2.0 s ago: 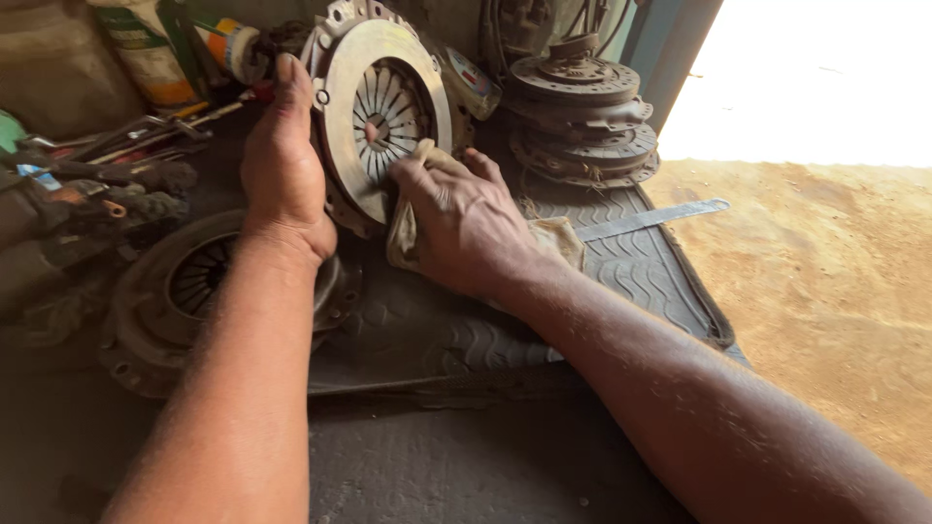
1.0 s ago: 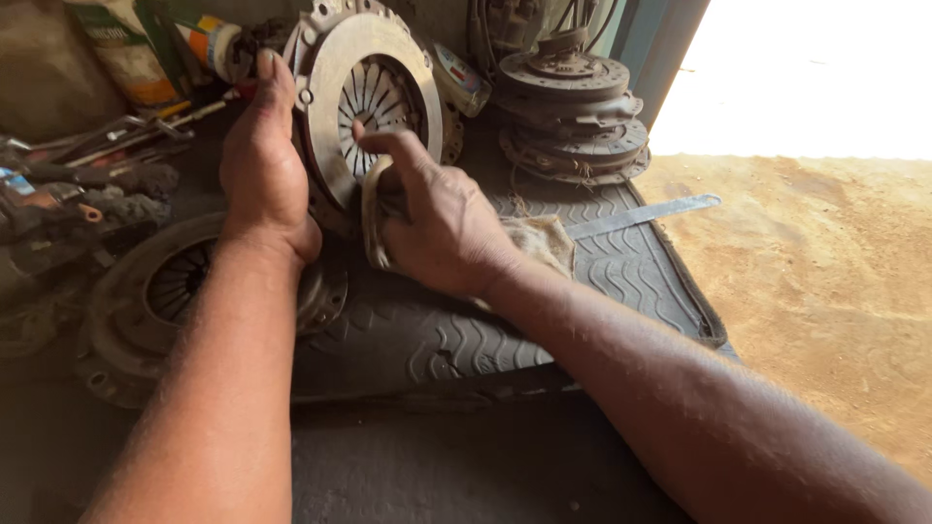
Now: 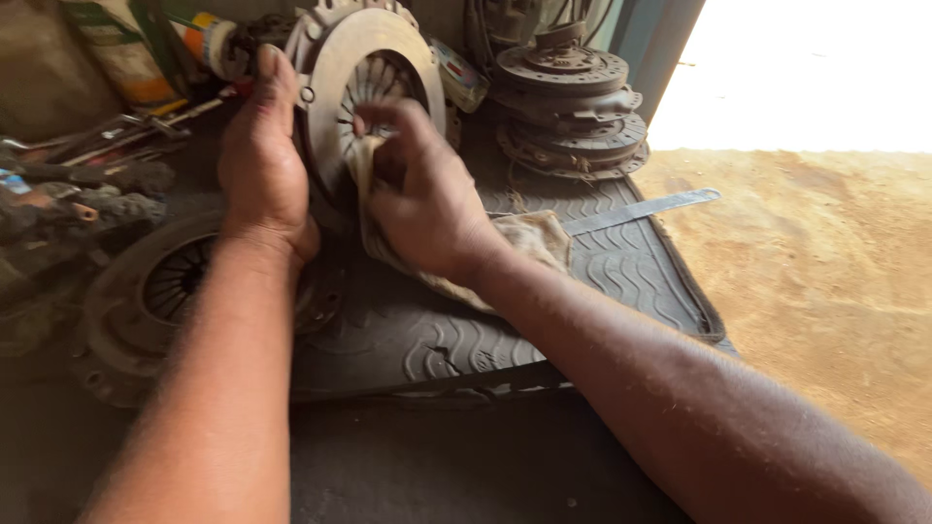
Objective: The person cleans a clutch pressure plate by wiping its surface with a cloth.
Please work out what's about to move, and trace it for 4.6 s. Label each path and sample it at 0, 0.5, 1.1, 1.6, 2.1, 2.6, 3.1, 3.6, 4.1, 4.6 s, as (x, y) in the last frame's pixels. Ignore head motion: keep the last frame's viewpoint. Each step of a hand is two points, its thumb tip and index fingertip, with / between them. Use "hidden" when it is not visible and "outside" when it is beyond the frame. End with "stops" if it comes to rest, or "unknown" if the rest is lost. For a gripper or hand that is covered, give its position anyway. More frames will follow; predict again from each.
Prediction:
metal clutch pressure plate: (373, 105) (375, 106) (377, 109) (375, 103) (379, 94) (402, 94) (377, 99) (383, 99) (388, 105) (377, 101)
dirty beige cloth: (437, 240) (432, 241) (463, 238) (434, 235) (425, 213) (409, 277) (417, 280) (420, 290) (428, 298) (422, 294)
left hand: (269, 70)/(292, 58) (267, 69)/(294, 51) (272, 68)/(295, 53) (287, 58)/(330, 56) (313, 49)/(374, 35) (312, 54)/(355, 43) (277, 44)/(311, 45) (289, 55)/(315, 41) (292, 53)/(315, 34) (275, 40)/(308, 45)
right hand: (382, 201)/(362, 113) (377, 188)/(376, 91) (376, 214)/(359, 107) (349, 236)/(356, 127) (397, 95)/(399, 76) (368, 168)/(383, 92) (401, 206)/(369, 151) (402, 221)/(372, 142) (388, 210)/(364, 133) (388, 207)/(355, 135)

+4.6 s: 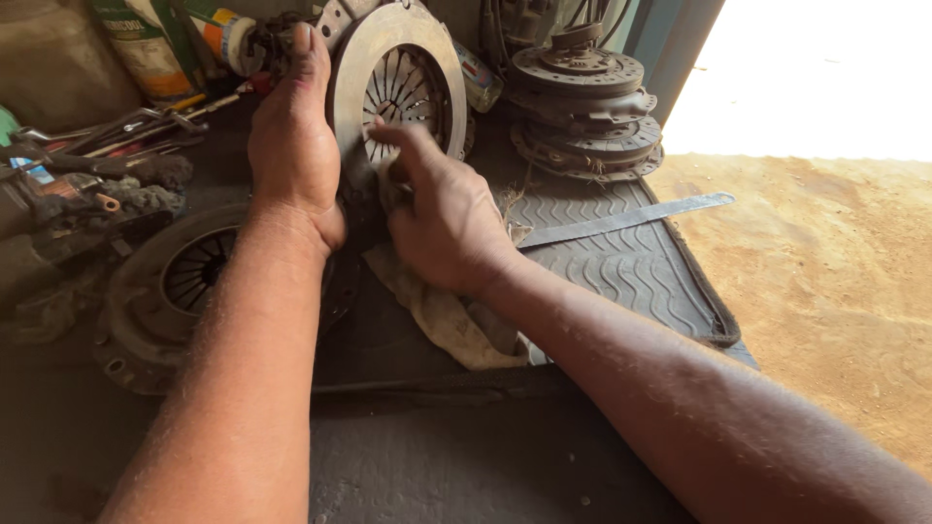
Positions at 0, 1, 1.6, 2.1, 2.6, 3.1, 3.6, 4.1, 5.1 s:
metal clutch pressure plate: (395, 95) (391, 90) (410, 79) (418, 89) (390, 106) (405, 109) (409, 109) (405, 101) (398, 93)
dirty beige cloth: (434, 288) (428, 283) (445, 280) (414, 274) (432, 270) (433, 274) (431, 272) (406, 265) (407, 288)
left hand: (299, 30)/(327, 36) (303, 40)/(332, 40) (354, 57)/(378, 28) (345, 60)/(375, 52) (295, 60)/(313, 48) (316, 61)/(349, 60) (312, 63)/(346, 62) (313, 62)/(337, 47) (290, 34)/(345, 6)
right hand: (403, 201)/(373, 127) (389, 210)/(378, 111) (369, 152)/(430, 32) (387, 163)/(424, 66) (418, 212)/(401, 127) (429, 210)/(406, 125) (422, 217)/(394, 133) (387, 175)/(394, 88) (354, 195)/(394, 144)

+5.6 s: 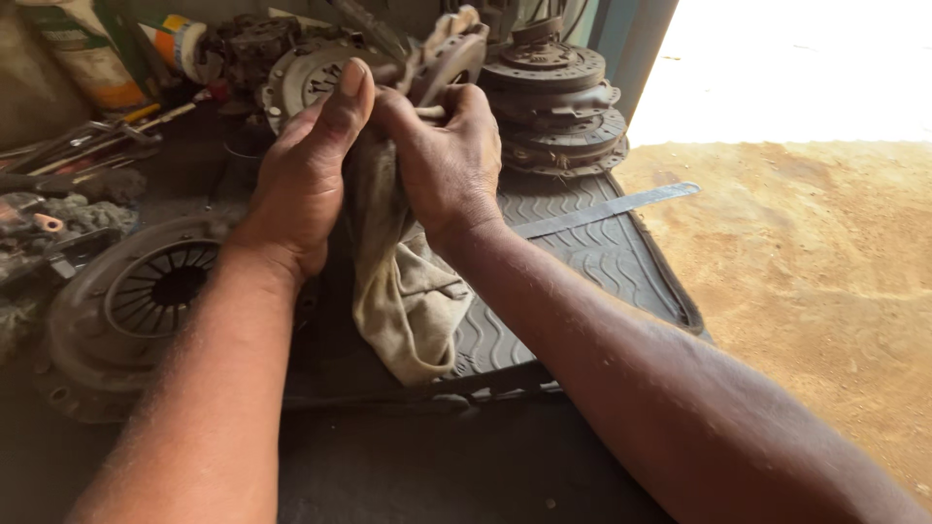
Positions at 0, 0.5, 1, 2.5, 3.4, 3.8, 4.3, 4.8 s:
metal clutch pressure plate: (422, 84) (379, 87) (374, 86) (354, 103) (364, 101) (385, 105) (365, 107) (380, 90)
dirty beige cloth: (398, 262) (376, 265) (376, 233) (387, 256) (385, 259) (388, 224) (424, 208) (395, 244)
left hand: (350, 81)/(380, 78) (301, 45)/(337, 43) (292, 53)/(312, 45) (251, 56)/(270, 47) (271, 63)/(316, 68) (304, 79)/(325, 60) (267, 61)/(297, 59) (278, 69)/(309, 67)
right hand: (381, 87)/(425, 105) (346, 168)/(364, 89) (395, 207)/(386, 144) (364, 232)/(341, 134) (363, 219)/(338, 155) (366, 209)/(381, 140) (459, 108)/(459, 94) (339, 138)/(361, 86)

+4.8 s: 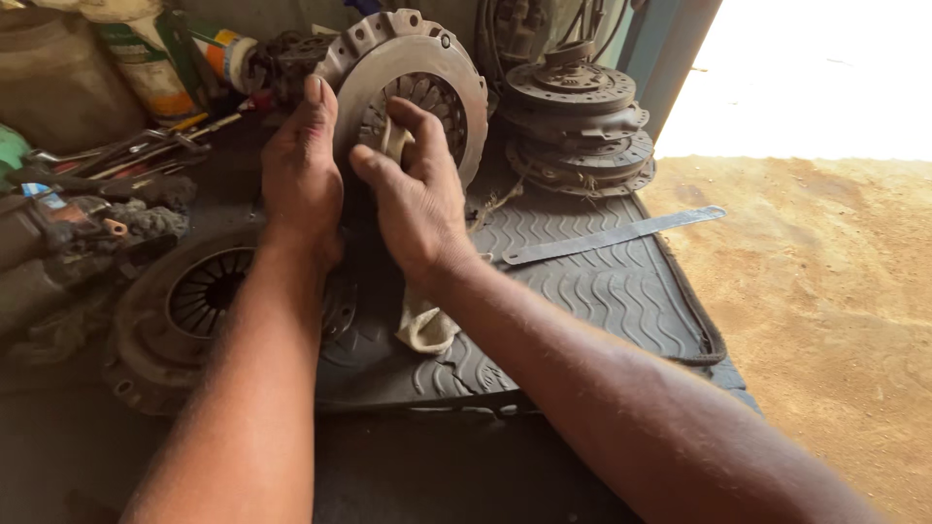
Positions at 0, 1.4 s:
dirty beige cloth: (418, 262) (417, 211)
right hand: (367, 162)/(387, 111) (351, 198)/(377, 153)

